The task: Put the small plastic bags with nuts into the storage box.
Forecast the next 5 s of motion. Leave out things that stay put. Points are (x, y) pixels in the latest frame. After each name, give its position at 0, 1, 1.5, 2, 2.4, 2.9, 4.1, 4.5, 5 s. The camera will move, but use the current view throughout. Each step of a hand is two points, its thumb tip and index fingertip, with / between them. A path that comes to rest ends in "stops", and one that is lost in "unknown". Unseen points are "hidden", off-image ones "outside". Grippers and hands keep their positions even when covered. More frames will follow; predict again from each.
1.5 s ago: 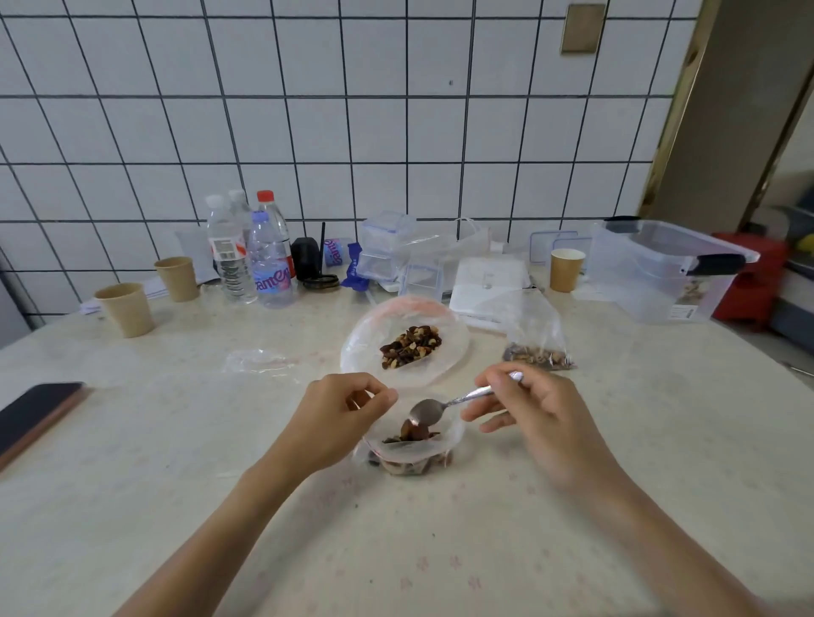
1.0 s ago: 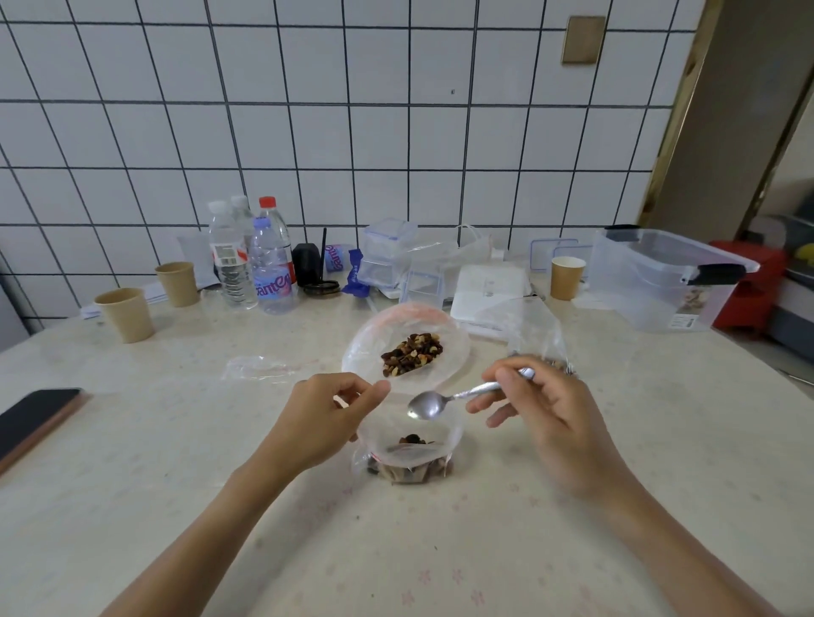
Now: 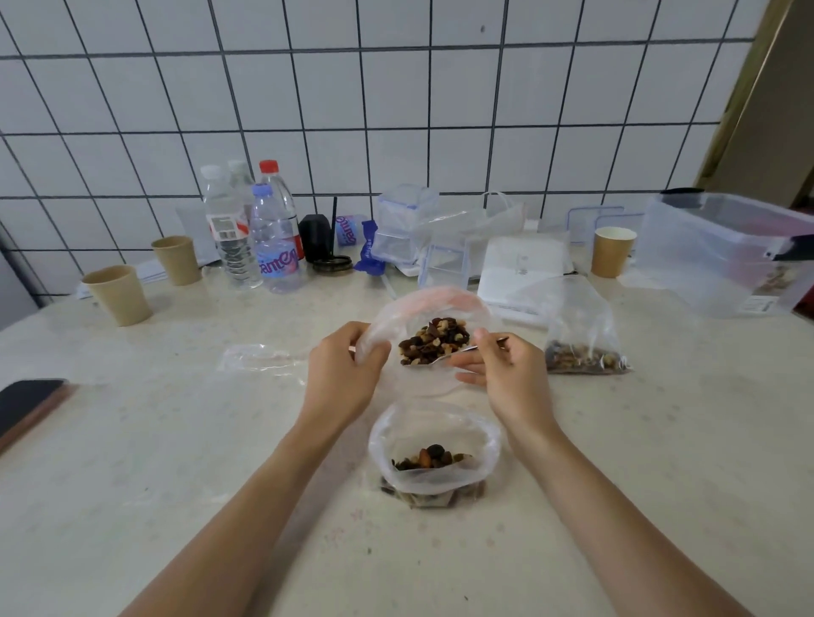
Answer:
metal spoon: (458, 352) (457, 357) (468, 348) (502, 399) (514, 451) (506, 383) (453, 351) (454, 351) (464, 352)
left hand: (383, 340)/(384, 336) (386, 336)/(388, 332) (391, 337)/(355, 313) (406, 403)/(392, 431) (394, 415)/(396, 426) (379, 370)/(364, 380) (402, 328)/(391, 338) (393, 322)/(391, 326) (410, 348)/(365, 312)
right hand: (480, 330)/(469, 347) (485, 345)/(470, 349) (513, 335)/(490, 342) (578, 365)/(550, 386) (543, 473)/(527, 452) (569, 352)/(541, 374) (471, 336)/(460, 341) (479, 340)/(464, 342) (499, 342)/(480, 347)

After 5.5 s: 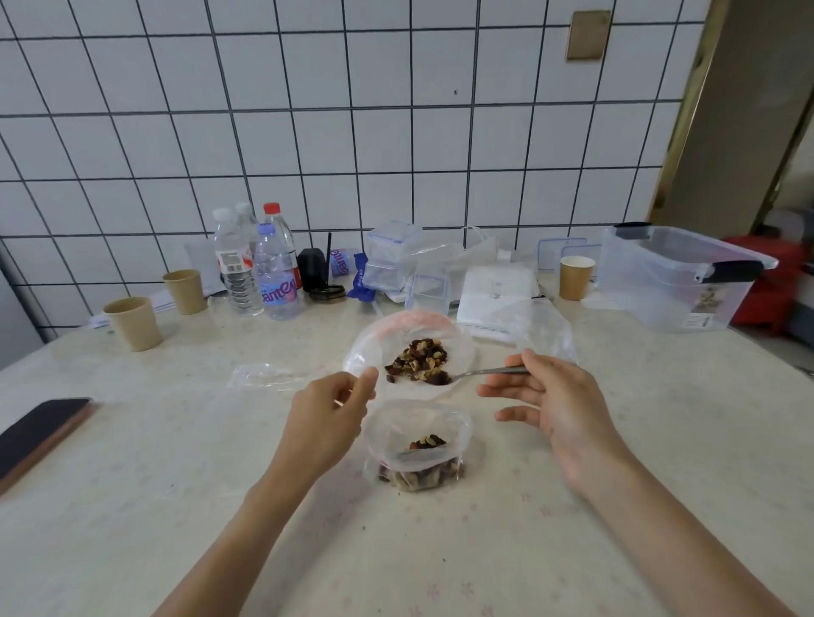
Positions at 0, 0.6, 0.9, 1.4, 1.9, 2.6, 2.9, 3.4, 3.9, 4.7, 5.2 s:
metal spoon: (473, 373) (463, 427) (471, 402) (446, 351) (433, 367) (437, 367) (436, 365) (444, 360) (468, 381) (449, 389) (443, 353)
left hand: (374, 365)/(374, 401) (383, 405)/(381, 413) (381, 396)/(370, 414) (389, 339)/(348, 334) (385, 356)/(379, 342) (383, 358)/(385, 343) (378, 351)/(378, 338) (380, 350)/(365, 325) (370, 373)/(368, 404) (371, 397)/(375, 423) (383, 337)/(347, 334)
right hand: (523, 352)/(502, 367) (481, 446)/(472, 431) (513, 379)/(493, 390) (472, 327)/(458, 345) (446, 349)/(436, 364) (448, 358)/(438, 362) (458, 357)/(446, 359) (475, 352)/(460, 358) (525, 355)/(503, 370) (488, 371)/(469, 380) (468, 333)/(452, 348)

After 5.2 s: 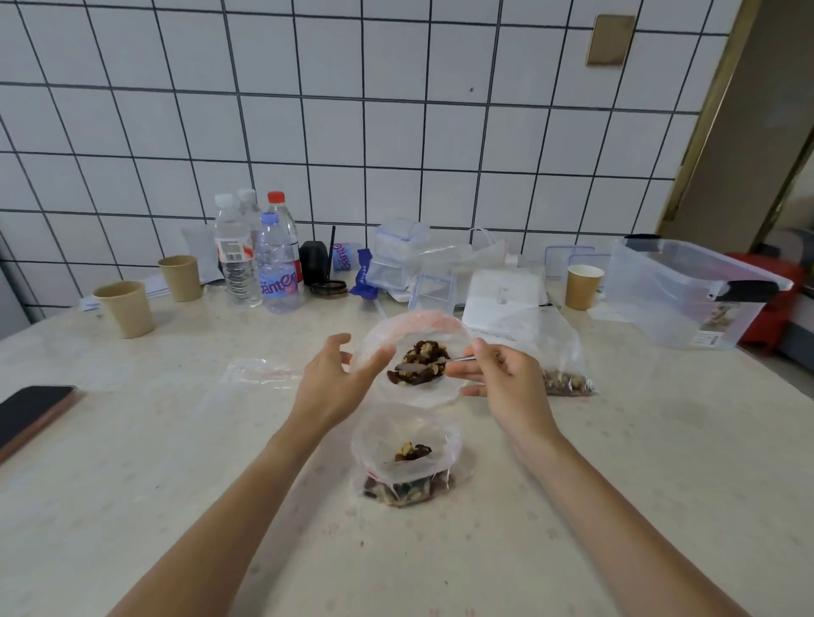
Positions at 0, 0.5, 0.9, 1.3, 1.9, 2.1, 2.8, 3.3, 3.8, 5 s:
metal spoon: (452, 360) (443, 373) (443, 371) (448, 370) (451, 370) (450, 367) (464, 361) (474, 424) (466, 421) (437, 403)
left hand: (390, 340)/(351, 334) (376, 359)/(385, 361) (389, 363)/(395, 361) (397, 364)/(404, 358) (386, 357)/(397, 346) (380, 357)/(392, 349) (369, 353)/(349, 328) (388, 408)/(382, 425) (372, 409)/(371, 427) (379, 445)/(386, 445)
right hand: (479, 341)/(461, 355) (464, 354)/(451, 370) (463, 354)/(449, 367) (470, 354)/(456, 370) (474, 361)/(462, 365) (475, 361)/(462, 364) (504, 350)/(485, 357) (522, 390)/(500, 407) (509, 397)/(488, 403) (442, 437)/(444, 459)

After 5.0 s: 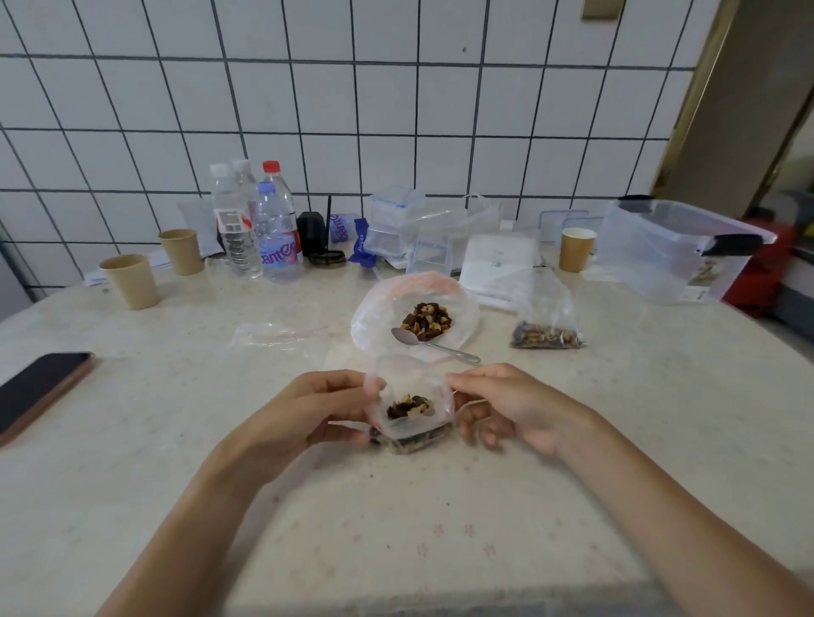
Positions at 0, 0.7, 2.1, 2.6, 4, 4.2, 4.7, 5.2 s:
small zip bag with nuts: (410, 408) (412, 402) (430, 382) (434, 377) (447, 382) (445, 384) (446, 368) (441, 413)
left hand: (383, 387)/(390, 391) (372, 364)/(369, 383) (397, 325)/(401, 326) (390, 336)/(367, 348) (418, 348)/(424, 314) (402, 350)/(408, 318) (422, 287)/(376, 302) (415, 320)/(382, 320)
right hand: (441, 383)/(444, 403) (456, 359)/(464, 384) (486, 337)/(474, 333) (460, 327)/(476, 343) (475, 320)/(476, 303) (462, 345)/(439, 314) (449, 305)/(467, 313) (448, 298)/(483, 350)

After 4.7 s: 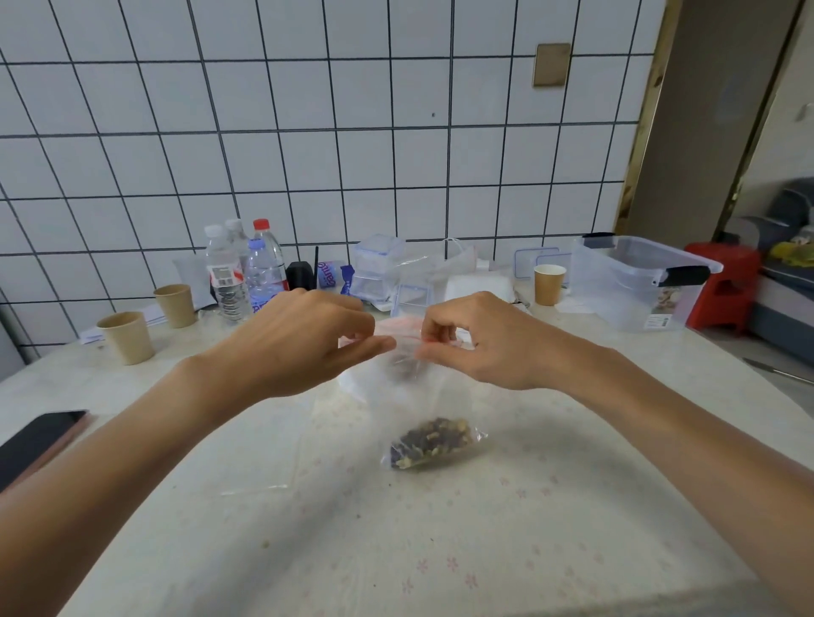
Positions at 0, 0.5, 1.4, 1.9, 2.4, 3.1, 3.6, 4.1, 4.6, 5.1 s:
small zip bag with nuts: (422, 407) (417, 450) (416, 444) (408, 430) (403, 414) (399, 414) (434, 379) (527, 340) stops
left hand: (392, 337)/(355, 350) (387, 367)/(360, 367) (405, 383)/(380, 357) (372, 357)/(346, 344) (360, 346)/(343, 337) (393, 432)/(384, 437) (410, 401)/(414, 401) (423, 454)/(422, 446) (421, 451)/(421, 440) (285, 386)/(285, 377)
right hand: (419, 351)/(435, 357) (415, 345)/(450, 389) (417, 354)/(429, 351) (432, 376)/(445, 372) (443, 349)/(445, 342) (426, 408)/(438, 374) (463, 389)/(449, 402) (549, 350)/(537, 361) (552, 345)/(553, 338) (385, 442)/(382, 435)

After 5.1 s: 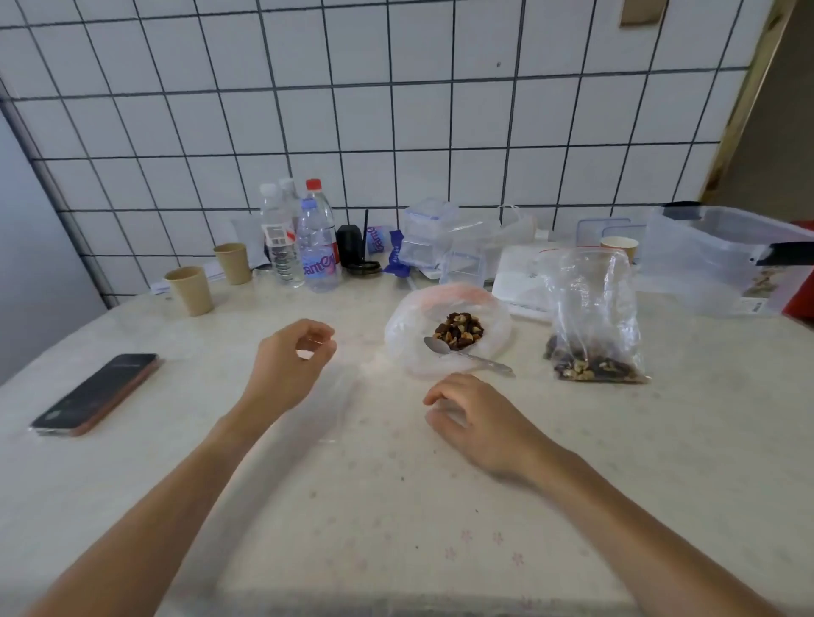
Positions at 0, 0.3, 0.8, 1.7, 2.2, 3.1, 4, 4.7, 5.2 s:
empty clear zip bag: (318, 384) (318, 384) (298, 388) (428, 350) (457, 351) (480, 337) (468, 319) (471, 319) (466, 337)
left hand: (331, 346)/(332, 337) (294, 363)/(267, 343) (267, 366)/(278, 373) (402, 337)/(405, 336) (401, 313)/(388, 317) (437, 328)/(450, 327) (431, 297)/(421, 301) (429, 309)/(437, 304) (416, 324)/(444, 315)
right hand: (429, 409)/(425, 402) (422, 417)/(418, 415) (424, 416)/(419, 416) (465, 295)/(455, 300) (504, 309)/(497, 309) (518, 313)/(530, 330) (508, 312)/(517, 315) (511, 308)/(511, 312) (506, 321)/(510, 334)

